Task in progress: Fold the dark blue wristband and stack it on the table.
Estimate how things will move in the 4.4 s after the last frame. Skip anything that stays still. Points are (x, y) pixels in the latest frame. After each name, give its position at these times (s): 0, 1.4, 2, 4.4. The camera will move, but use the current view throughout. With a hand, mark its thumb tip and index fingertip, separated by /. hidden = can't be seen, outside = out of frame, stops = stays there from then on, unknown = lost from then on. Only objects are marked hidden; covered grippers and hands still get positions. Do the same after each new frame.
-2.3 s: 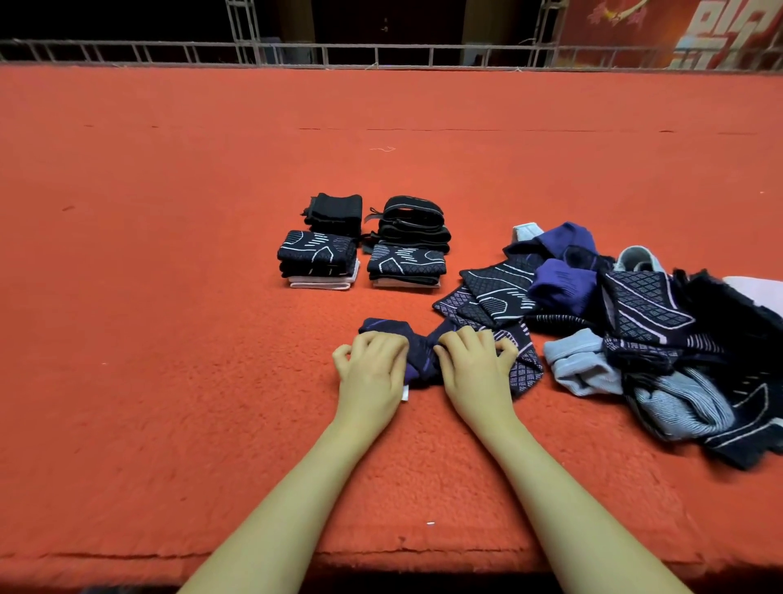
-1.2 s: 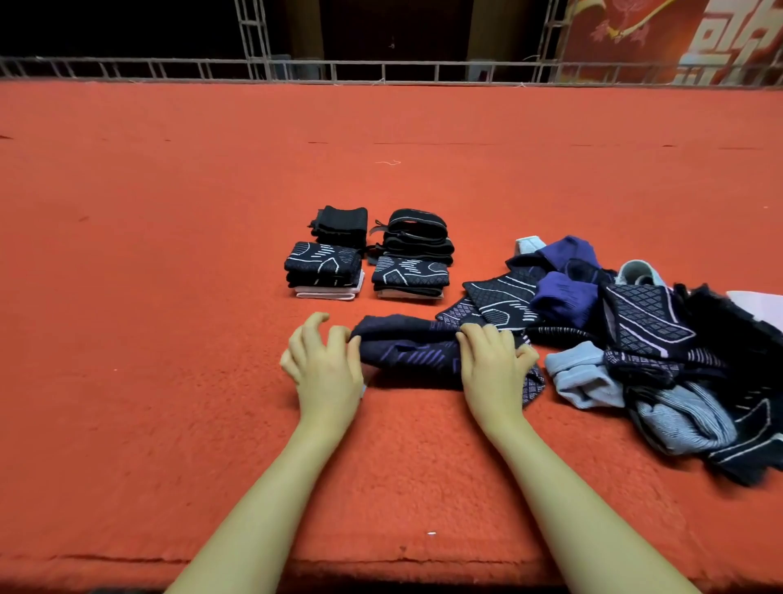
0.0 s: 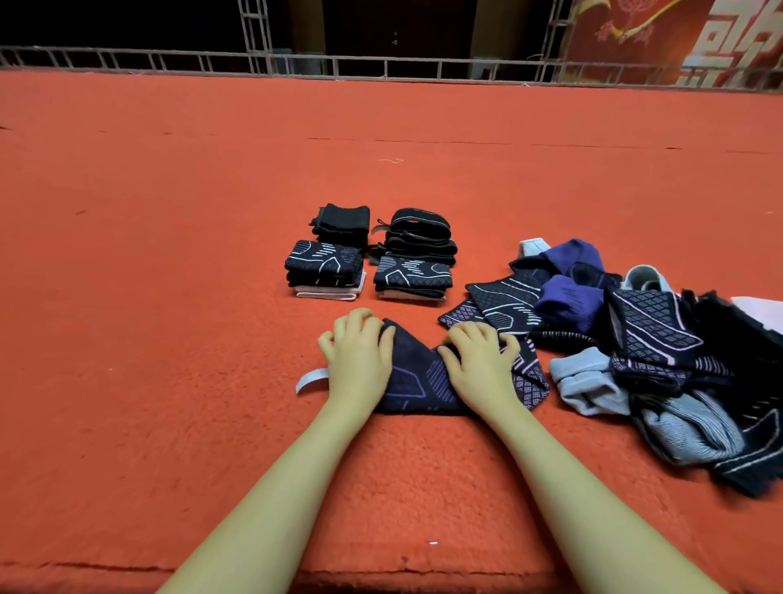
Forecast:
dark blue wristband with white tag: (414, 374) (421, 346) (426, 353) (418, 347)
left hand: (390, 326)/(383, 332) (369, 357)/(357, 328) (421, 362)/(415, 329) (412, 347)/(423, 324)
right hand: (444, 343)/(446, 345) (484, 374)/(507, 368) (482, 348)/(492, 351) (435, 347)/(441, 334)

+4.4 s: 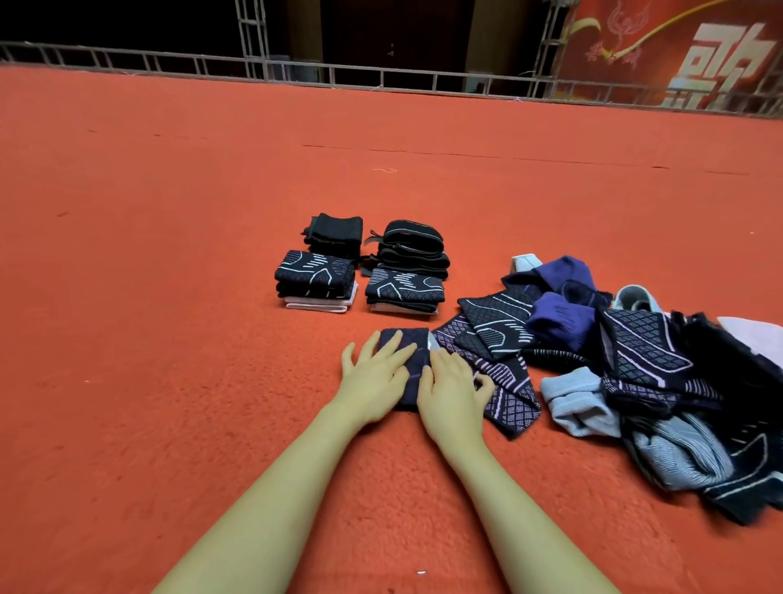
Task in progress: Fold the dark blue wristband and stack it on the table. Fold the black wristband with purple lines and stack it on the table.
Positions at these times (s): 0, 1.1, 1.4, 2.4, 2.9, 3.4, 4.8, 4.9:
dark blue wristband with white tag: (409, 364) (399, 374) (410, 410) (409, 336) (409, 271) (409, 282) (407, 275) (407, 275)
black wristband with purple lines: (492, 370) (492, 370) (492, 370) (492, 370) (492, 370) (492, 370) (474, 363) (460, 363)
left hand: (402, 363)/(414, 339) (395, 363)/(393, 345) (393, 408)/(367, 412) (383, 317)/(377, 314) (390, 256)/(383, 247) (402, 276)/(396, 254) (446, 363)/(446, 357) (430, 369)/(443, 347)
right hand: (427, 365)/(432, 350) (425, 369)/(415, 362) (436, 378)/(434, 378) (437, 318)/(438, 317) (429, 255)/(431, 249) (422, 280)/(425, 262) (478, 378)/(479, 386) (461, 369)/(458, 376)

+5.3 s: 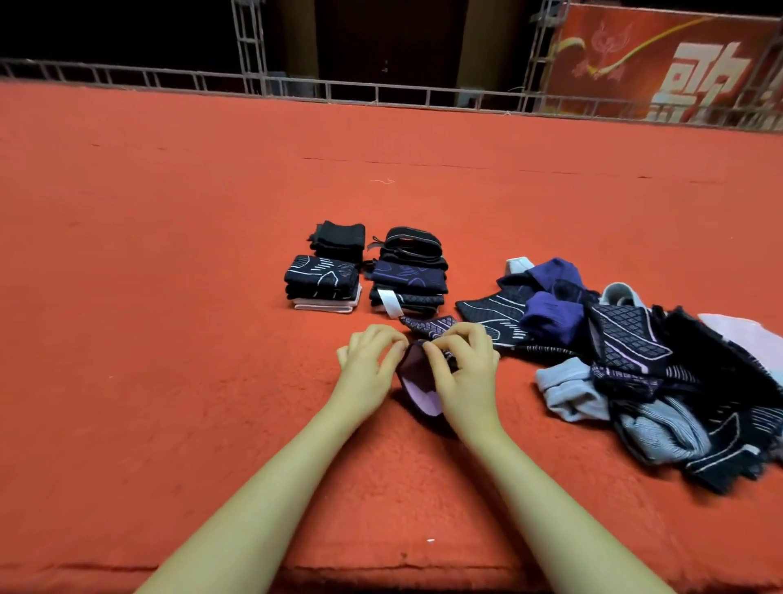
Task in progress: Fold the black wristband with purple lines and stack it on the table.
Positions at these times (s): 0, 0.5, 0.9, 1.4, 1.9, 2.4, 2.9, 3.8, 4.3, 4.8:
black wristband with purple lines: (426, 367) (399, 382) (394, 383) (409, 374) (414, 372) (411, 375) (402, 379) (379, 380) (405, 377) (415, 372)
left hand: (401, 343)/(410, 344) (376, 366)/(371, 355) (369, 374)/(362, 365) (360, 341)/(354, 314) (440, 400)/(426, 361) (420, 398)/(428, 379) (378, 373)/(368, 345) (337, 403)/(331, 369) (382, 347)/(380, 318) (401, 368)/(404, 344)
right hand: (428, 342)/(426, 349) (400, 349)/(411, 334) (387, 369)/(407, 358) (460, 351)/(484, 347) (472, 375)/(502, 373) (475, 372)/(481, 370) (423, 376)/(422, 367) (396, 390)/(394, 352) (408, 368)/(413, 343) (443, 359)/(436, 371)

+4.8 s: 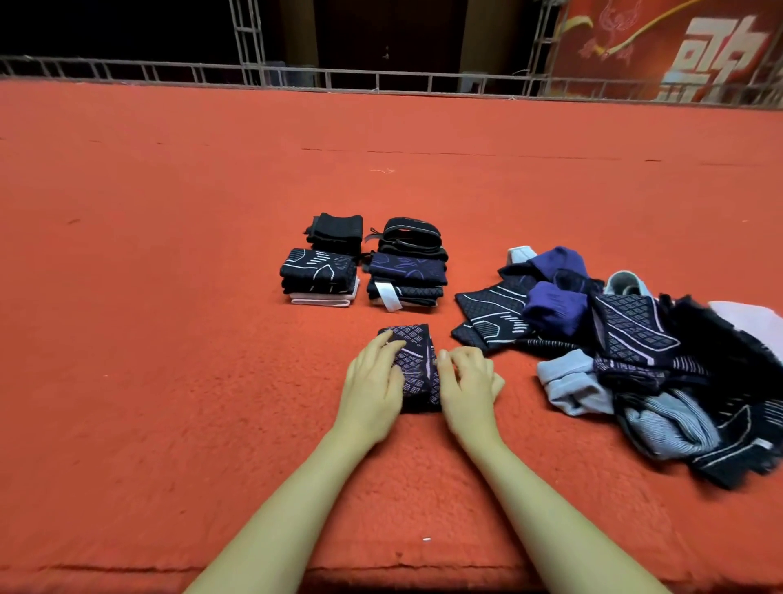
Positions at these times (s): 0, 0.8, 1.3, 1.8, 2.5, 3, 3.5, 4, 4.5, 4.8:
black wristband with purple lines: (412, 366) (416, 366) (412, 369) (414, 359) (404, 307) (404, 318) (400, 324) stops
dark gray wristband with white lines: (493, 314) (493, 314) (493, 314) (493, 314) (493, 314) (493, 314) (493, 314) (492, 313) (495, 324) (474, 356)
left hand: (397, 363)/(401, 339) (400, 374)/(411, 345) (400, 336)/(408, 303) (399, 346)/(399, 341) (388, 317)/(386, 313) (394, 345)/(387, 345) (456, 366)/(456, 350) (462, 341)/(459, 338) (474, 318)/(468, 321) (460, 385)/(454, 384)
right hand: (440, 353)/(434, 366) (437, 375)/(449, 373) (422, 361)/(430, 353) (424, 355)/(424, 335) (413, 320)/(411, 313) (414, 340)/(410, 334) (484, 344)/(494, 331) (501, 340)/(504, 346) (513, 333)/(512, 336) (496, 365)/(497, 364)

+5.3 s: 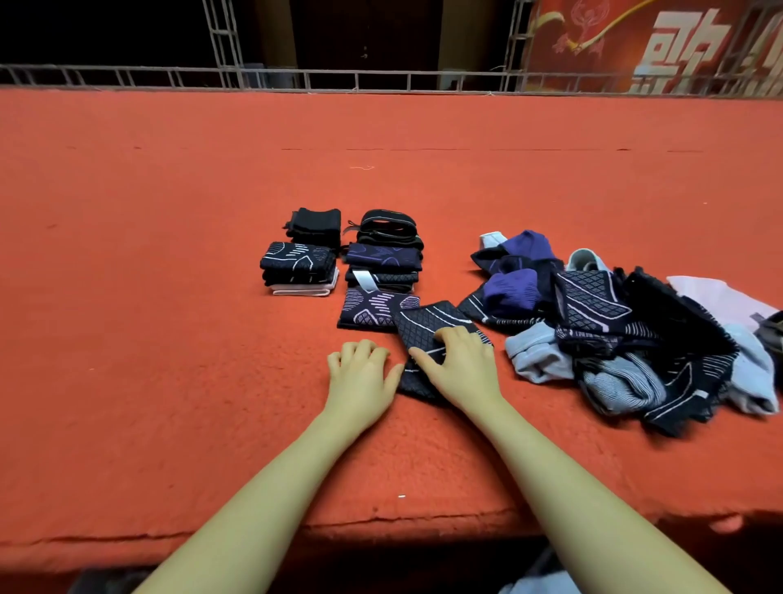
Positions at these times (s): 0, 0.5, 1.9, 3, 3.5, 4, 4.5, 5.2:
dark gray wristband with white lines: (431, 345) (430, 344) (380, 362) (351, 371) (352, 370) (391, 361) (382, 368) (383, 362)
left hand: (400, 361)/(388, 353) (403, 383)/(396, 384) (399, 374)/(407, 344) (315, 391)/(295, 388) (315, 366)/(317, 355) (376, 348)/(384, 319) (365, 366)/(378, 341) (375, 365)/(389, 344)
right hand: (413, 346)/(436, 335) (419, 350)/(423, 349) (422, 363)/(417, 317) (368, 368)/(368, 336) (365, 375)/(366, 357) (417, 345)/(403, 356) (384, 366)/(399, 369) (410, 362)/(416, 363)

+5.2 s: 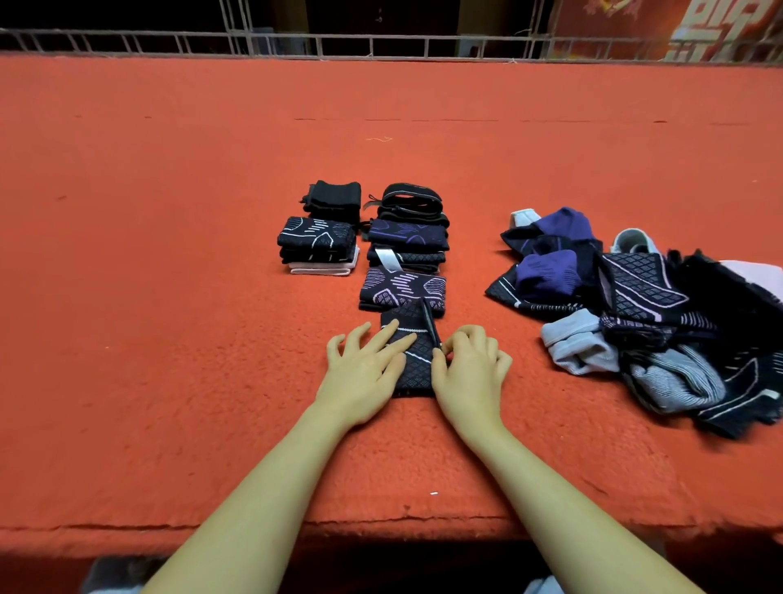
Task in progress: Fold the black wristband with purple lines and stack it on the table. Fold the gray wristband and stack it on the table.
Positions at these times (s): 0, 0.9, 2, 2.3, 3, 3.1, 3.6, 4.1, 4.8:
dark gray wristband with white lines: (411, 349) (413, 318) (405, 266) (402, 280) stops
light blue-gray wristband: (579, 343) (579, 343) (579, 343) (579, 343) (579, 343) (579, 343) (554, 335) (543, 347) (433, 348)
left hand: (402, 352)/(416, 330) (394, 318)/(396, 294) (385, 260)/(388, 249) (389, 302)/(386, 290) (399, 310)/(391, 291) (414, 314)/(407, 294) (530, 343)/(521, 319) (534, 331)/(537, 322) (417, 347)/(414, 333)
right hand: (439, 349)/(445, 351) (421, 312)/(421, 300) (422, 267)/(426, 264) (415, 297)/(415, 274) (433, 303)/(439, 279) (452, 308)/(449, 291) (564, 327)/(570, 330) (550, 321)/(547, 327) (435, 347)/(428, 313)

